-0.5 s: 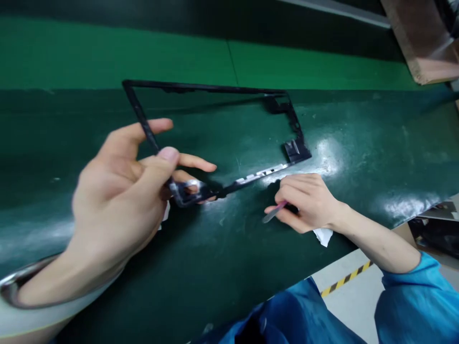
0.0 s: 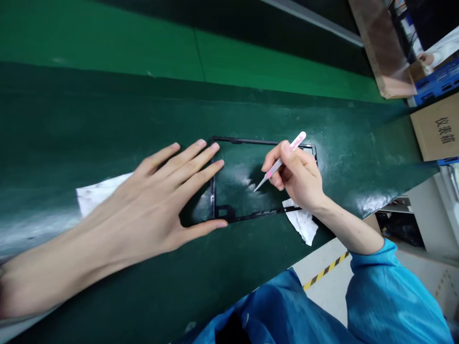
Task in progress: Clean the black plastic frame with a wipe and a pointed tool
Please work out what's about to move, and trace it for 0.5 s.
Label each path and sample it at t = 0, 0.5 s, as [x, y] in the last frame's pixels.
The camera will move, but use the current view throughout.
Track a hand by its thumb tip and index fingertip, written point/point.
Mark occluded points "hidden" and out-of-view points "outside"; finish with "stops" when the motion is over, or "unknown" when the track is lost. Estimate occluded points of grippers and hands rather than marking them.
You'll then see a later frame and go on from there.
pink pointed tweezers: [280, 161] [237, 161]
right hand: [276, 140]/[261, 170] [244, 168]/[228, 182]

